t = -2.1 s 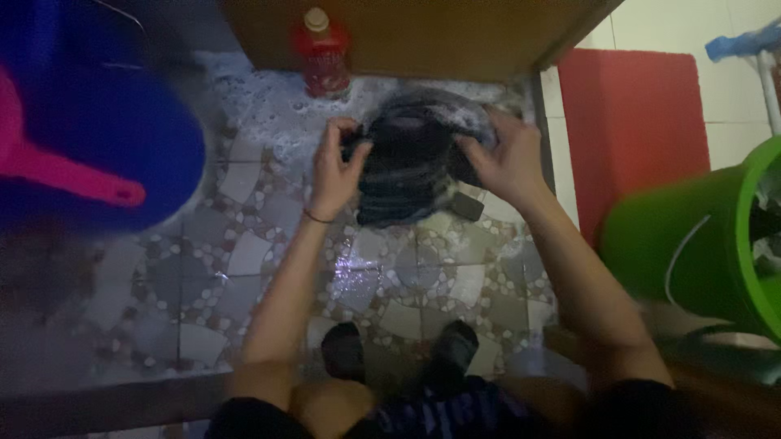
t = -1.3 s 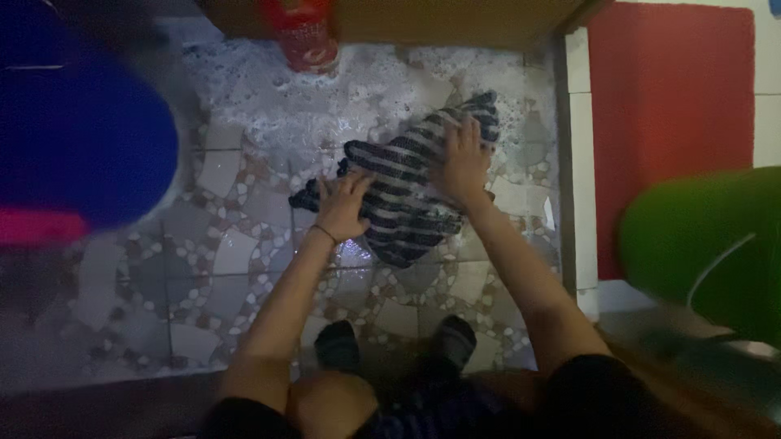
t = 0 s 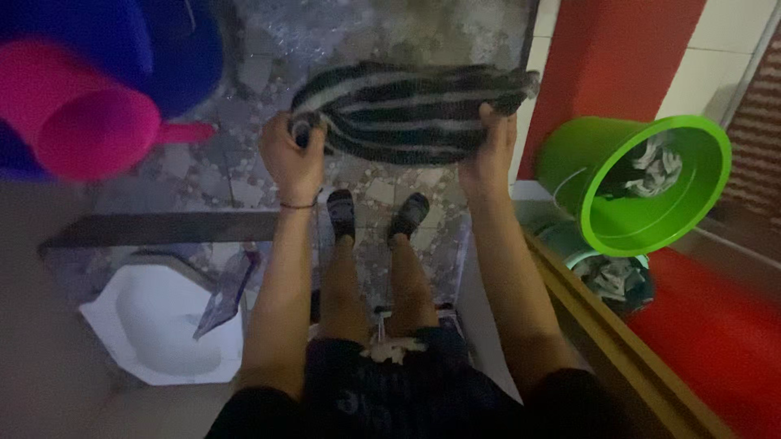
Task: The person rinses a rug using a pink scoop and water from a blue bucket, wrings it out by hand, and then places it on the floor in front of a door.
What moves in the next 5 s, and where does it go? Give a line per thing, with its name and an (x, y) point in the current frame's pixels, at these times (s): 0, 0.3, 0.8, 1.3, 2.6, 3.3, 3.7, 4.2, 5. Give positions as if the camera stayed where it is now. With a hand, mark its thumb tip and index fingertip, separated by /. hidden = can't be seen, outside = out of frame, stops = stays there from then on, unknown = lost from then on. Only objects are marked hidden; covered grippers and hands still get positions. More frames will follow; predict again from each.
dark striped rug: (406, 113) (368, 123) (352, 87) stops
pink plastic scoop: (83, 119) (83, 119) (83, 119) (83, 119) (62, 46) (82, 45) (157, 56) (257, 84) (311, 107)
left hand: (320, 127)/(296, 115) (299, 158)/(281, 152) (306, 218)/(306, 214) (320, 192)/(316, 186) (112, 99)/(140, 110) (99, 94)/(126, 101) (176, 103)/(165, 92) (271, 125)/(258, 114) (299, 132)/(300, 123)
right hand: (485, 106)/(491, 84) (447, 147)/(450, 132) (423, 189)/(425, 191) (365, 184)/(362, 186) (106, 86)/(107, 66) (117, 79)/(147, 101) (205, 95)/(218, 99) (297, 117)/(298, 104) (343, 120)/(335, 109)

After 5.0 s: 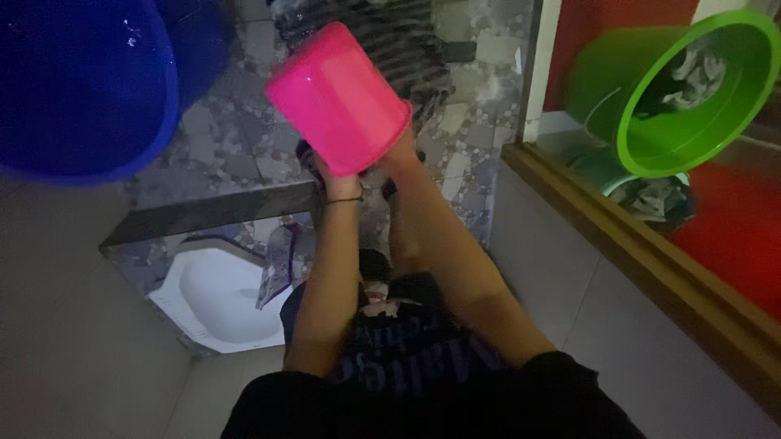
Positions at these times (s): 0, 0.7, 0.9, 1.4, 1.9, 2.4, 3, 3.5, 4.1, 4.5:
pink plastic scoop: (339, 100) (250, 60) (116, 69) (15, 30) (67, 65) (136, 88) (387, 131) (394, 149) (413, 136) (392, 126)
left hand: (332, 133)/(330, 119) (278, 128)/(276, 108) (153, 136)/(157, 103) (54, 136)/(78, 117) (56, 139)/(75, 121) (84, 131)/(72, 110) (359, 135)/(349, 119) (366, 156)/(357, 150) (378, 170)/(373, 171) (364, 169)/(357, 163)
right hand: (380, 112)/(368, 99) (294, 85)/(304, 82) (177, 90)/(186, 66) (105, 63)/(25, 16) (100, 96)/(107, 39) (198, 119)/(196, 88) (408, 143)/(408, 154) (417, 162)/(417, 174) (419, 176)/(428, 168) (406, 180)/(411, 170)

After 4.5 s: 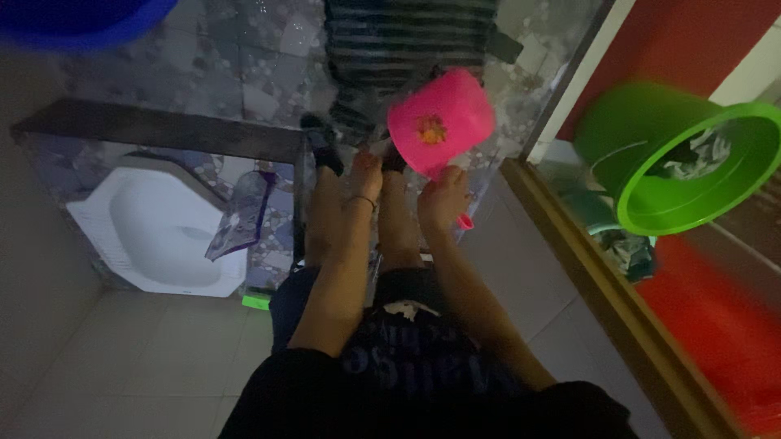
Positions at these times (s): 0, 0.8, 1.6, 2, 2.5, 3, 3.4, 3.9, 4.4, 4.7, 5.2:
dark striped rug: (397, 43) (397, 43) (397, 43) (397, 43) (397, 43) (397, 43) (397, 43) (397, 43) (397, 43) (397, 43) (382, 30)
pink plastic scoop: (439, 122) outside outside outside (471, 88) (554, 90) (529, 60) outside outside outside outside
left hand: (379, 151)/(371, 142) outside outside (232, 25)/outside (396, 93)/(398, 89) (412, 122)/(406, 108) (415, 120)/(406, 106) (323, 44)/(306, 20) (244, 62)/(254, 62) (300, 86)/(311, 91) (356, 97)/(353, 81)
right hand: (435, 182)/(444, 174) outside outside (289, 35)/(304, 22) (468, 134)/(508, 90) (525, 132)/(569, 110) (520, 112)/(549, 83) (374, 3)/outside outside (334, 34)/(342, 28) (408, 65)/(422, 56)

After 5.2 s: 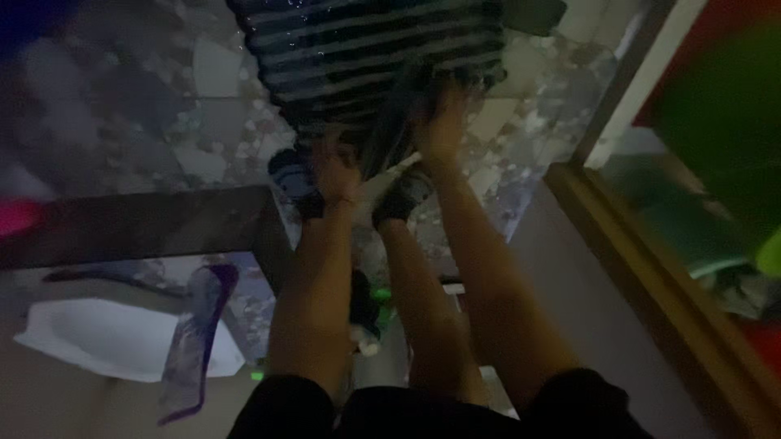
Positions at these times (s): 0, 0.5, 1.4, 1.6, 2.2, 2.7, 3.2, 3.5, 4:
dark striped rug: (366, 55) (379, 58) (402, 124) (391, 122) (379, 172) (387, 162) (392, 85) (383, 48) outside
left hand: (349, 151)/(340, 131) (324, 119)/(298, 117) (429, 283)/(394, 257) (453, 269)/(402, 230) (359, 263)/(365, 241) (299, 222)/(302, 194) (242, 255)/(177, 194) (314, 271)/(276, 247) (254, 260)/(243, 231)
right hand: (415, 98)/(436, 78) (414, 101)/(426, 78) (395, 257)/(417, 234) (417, 262)/(425, 245) (490, 394)/(462, 363) (526, 362)/(503, 312) (663, 349)/(661, 271) (514, 269)/(523, 226) (376, 248)/(372, 223)

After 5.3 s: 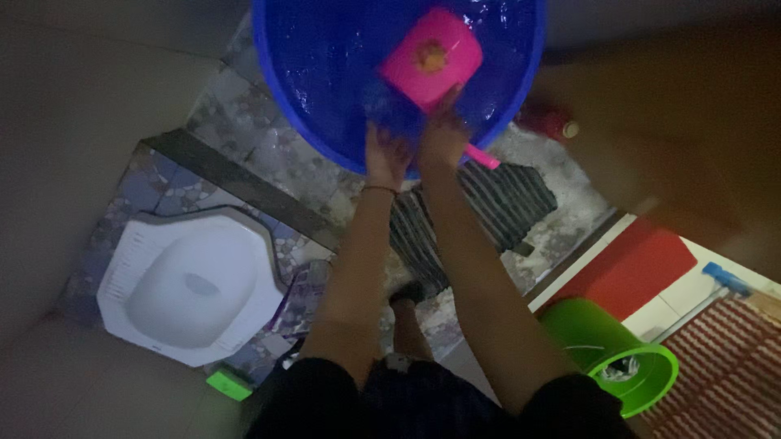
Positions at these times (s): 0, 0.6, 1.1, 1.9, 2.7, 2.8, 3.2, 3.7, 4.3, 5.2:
pink plastic scoop: (432, 61) (438, 116) (528, 205) (561, 268) (534, 246) (541, 225) (478, 144) (453, 58) (423, 101) (497, 260)
left hand: (370, 122)/(394, 121) (410, 150)/(399, 141) (501, 237)/(492, 218) (528, 280)/(527, 265) (532, 243)/(539, 234) (541, 239)/(542, 224) (480, 177)/(470, 156) (381, 97)/(383, 95) (391, 109)/(388, 95) (494, 250)/(486, 235)
right hand: (436, 121)/(460, 86) (449, 151)/(440, 156) (534, 247)/(534, 235) (566, 305)/(565, 309) (544, 263)/(551, 259) (555, 252)/(556, 250) (513, 179)/(546, 159) (467, 108)/(465, 66) (452, 127)/(466, 112) (532, 294)/(535, 286)

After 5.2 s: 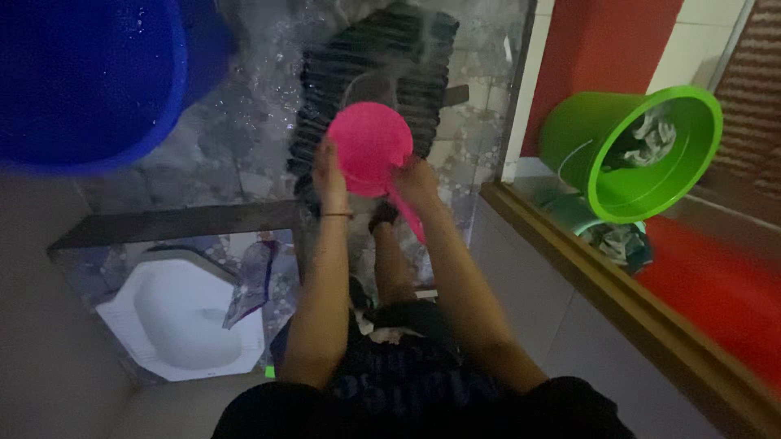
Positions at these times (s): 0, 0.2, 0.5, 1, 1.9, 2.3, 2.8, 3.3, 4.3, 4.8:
dark striped rug: (376, 83) (376, 83) (376, 83) (376, 83) (376, 83) (376, 83) (376, 83) (372, 122) (379, 132) (388, 135)
pink plastic scoop: (369, 149) (390, 163) (391, 155) (417, 141) (505, 94) (245, 56) (99, 87) (170, 127) stops
left hand: (333, 146)/(330, 135) (351, 153)/(359, 152) (351, 157)/(370, 155) (364, 158)/(383, 151) (380, 155)/(390, 153) (332, 159)/(347, 148) (317, 152)/(317, 150) (355, 139)/(356, 122) (344, 148)/(348, 136) (343, 154)/(350, 147)
right hand: (391, 162)/(393, 150) (410, 177)/(416, 173) (396, 168)/(402, 138) (413, 169)/(437, 122) (483, 154)/(492, 129) (282, 122)/(274, 83) (207, 129)/(199, 91) (401, 161)/(403, 142) (409, 158)/(411, 149) (425, 167)/(431, 155)

